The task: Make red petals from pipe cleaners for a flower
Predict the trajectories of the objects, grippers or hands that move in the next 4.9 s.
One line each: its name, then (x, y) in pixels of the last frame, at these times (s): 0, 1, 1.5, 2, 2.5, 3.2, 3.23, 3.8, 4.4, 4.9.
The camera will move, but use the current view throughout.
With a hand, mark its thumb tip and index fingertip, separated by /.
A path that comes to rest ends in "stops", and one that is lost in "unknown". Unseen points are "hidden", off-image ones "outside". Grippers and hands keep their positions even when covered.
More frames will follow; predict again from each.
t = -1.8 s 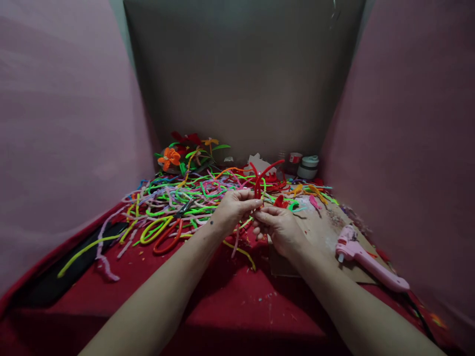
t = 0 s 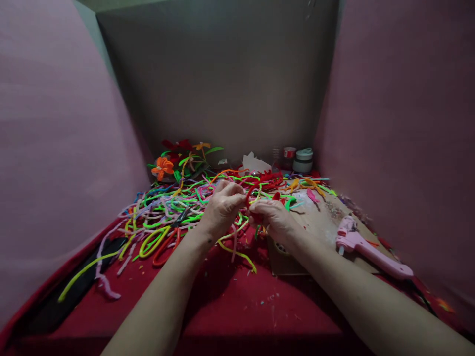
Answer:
red pipe cleaner: (248, 197) (246, 208) (247, 196) (241, 197) (244, 208) (248, 206) (248, 206) (246, 204) (246, 218) (246, 211)
left hand: (248, 202)/(249, 206) (249, 205)/(250, 203) (252, 205)/(246, 216) (244, 200)/(237, 210) (246, 206)/(240, 214) (249, 203)/(242, 210) (249, 204)/(242, 211) (247, 197)/(245, 203) (246, 202)/(244, 209) (248, 199)/(243, 209)
right hand: (253, 210)/(255, 214) (252, 207)/(252, 217) (252, 212)/(252, 222) (248, 208)/(247, 217) (248, 208)/(246, 217) (247, 208)/(247, 213) (247, 208)/(247, 213) (247, 207)/(245, 215) (244, 215)/(245, 226) (244, 214)/(251, 226)

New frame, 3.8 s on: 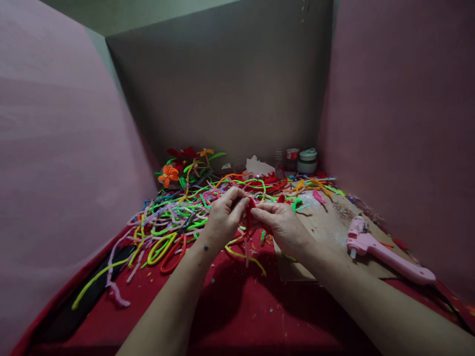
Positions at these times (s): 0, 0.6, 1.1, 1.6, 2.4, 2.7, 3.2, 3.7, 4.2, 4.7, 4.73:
red pipe cleaner: (250, 208) (251, 222) (251, 214) (252, 211) (253, 213) (260, 202) (257, 199) (260, 203) stops
left hand: (251, 201)/(249, 206) (251, 206)/(249, 212) (252, 203)/(247, 212) (256, 202)/(247, 213) (256, 205)/(251, 210) (265, 222)/(261, 224) (257, 203)/(255, 206) (262, 212)/(259, 217) (263, 212)/(263, 216) stops
right hand: (251, 210)/(250, 219) (248, 219)/(250, 230) (249, 218)/(256, 229) (249, 215)/(253, 225) (253, 218)/(256, 226) (260, 211)/(257, 209) (262, 209)/(262, 215) (259, 212)/(259, 218) (261, 205)/(256, 203) (258, 207)/(260, 200) (258, 208)/(260, 201)

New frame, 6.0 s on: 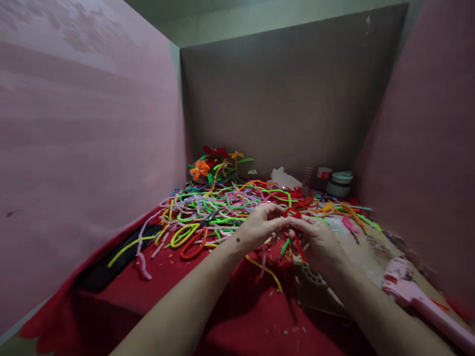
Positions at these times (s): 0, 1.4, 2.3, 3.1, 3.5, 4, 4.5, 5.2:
red pipe cleaner: (294, 220) (288, 209) (290, 207) (293, 210) (293, 210) (289, 215) (295, 222) (293, 224)
left hand: (295, 222)/(290, 217) (284, 216)/(280, 222) (282, 218)/(282, 218) (289, 218)/(287, 218) (289, 219)/(288, 219) (283, 226)/(282, 227) (280, 232)/(279, 233) (290, 223)/(290, 224)
right hand: (288, 220)/(289, 223) (290, 222)/(289, 227) (297, 214)/(299, 217) (291, 216)/(294, 221) (292, 218)/(296, 214) (287, 223)/(286, 221) (281, 223)/(290, 227) (276, 235)/(279, 215)

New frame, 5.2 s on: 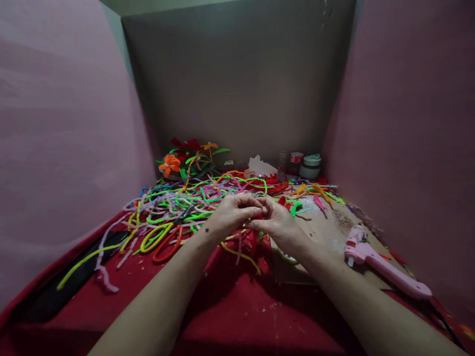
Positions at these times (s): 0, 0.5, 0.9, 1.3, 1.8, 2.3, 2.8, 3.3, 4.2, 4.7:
red pipe cleaner: (263, 211) (252, 213) (253, 214) (255, 215) (255, 214) (255, 213) (261, 207) (269, 205) (272, 210) (268, 205)
left hand: (261, 209)/(262, 211) (256, 206)/(246, 214) (258, 210)/(248, 218) (259, 209)/(255, 213) (259, 207)/(253, 214) (260, 204)/(251, 213) (256, 216)/(248, 223) (269, 212)/(263, 218) (275, 218)/(267, 229) (270, 210)/(263, 211)
right hand: (247, 224)/(250, 204) (247, 219)/(256, 230) (249, 222)/(255, 228) (251, 222)/(260, 227) (251, 219)/(260, 225) (252, 219)/(264, 228) (258, 213)/(267, 222) (268, 198)/(273, 204) (268, 204)/(276, 205) (264, 203)/(272, 206)

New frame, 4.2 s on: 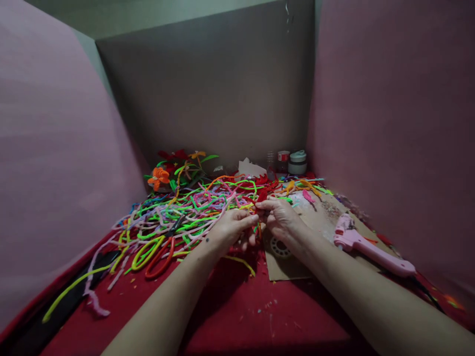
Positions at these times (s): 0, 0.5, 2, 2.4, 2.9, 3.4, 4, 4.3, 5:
red pipe cleaner: (259, 210) (255, 206) (255, 208) (257, 206) (262, 203) (258, 206) (257, 194) (267, 211) (269, 211)
left hand: (262, 218)/(256, 230) (257, 210)/(251, 212) (247, 210)/(252, 212) (248, 215)/(246, 222) (249, 213)/(251, 219) (243, 218)/(247, 222) (255, 205)/(250, 211) (272, 204)/(267, 212) (266, 187)/(268, 187)
right hand: (255, 205)/(263, 205) (251, 204)/(259, 206) (251, 210)/(253, 212) (253, 210)/(250, 214) (248, 205)/(256, 211) (251, 204)/(251, 210) (231, 243)/(222, 237) (229, 244)/(226, 244) (222, 254)/(226, 258)

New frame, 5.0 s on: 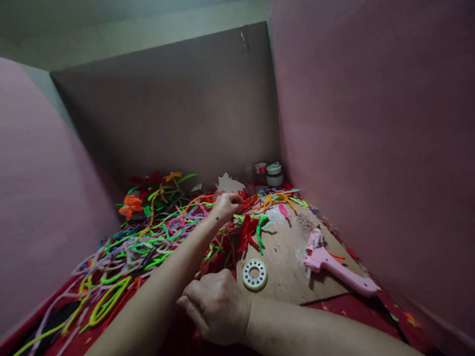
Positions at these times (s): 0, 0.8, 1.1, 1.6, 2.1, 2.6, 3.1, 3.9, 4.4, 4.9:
red pipe cleaner: hidden hidden (252, 191) (240, 200) (264, 174) (215, 214) (205, 227) (193, 239) (190, 245) (193, 245)
left hand: (241, 207)/(244, 206) (248, 199)/(249, 200) (248, 196)/(248, 199) (240, 211)/(242, 213) (235, 204)/(235, 199) (192, 209)/(191, 212) (199, 230)/(200, 232) (198, 232)/(205, 237) (195, 234)/(197, 246) (190, 230)/(192, 237)
right hand: (180, 306)/(188, 305) (184, 293)/(194, 293) (191, 277)/(198, 285) (238, 197)/(239, 205) (279, 172)/(273, 179) (240, 203)/(240, 209) (207, 221)/(213, 219) (201, 253)/(195, 261) (193, 252)/(194, 256) (197, 262)/(202, 266)

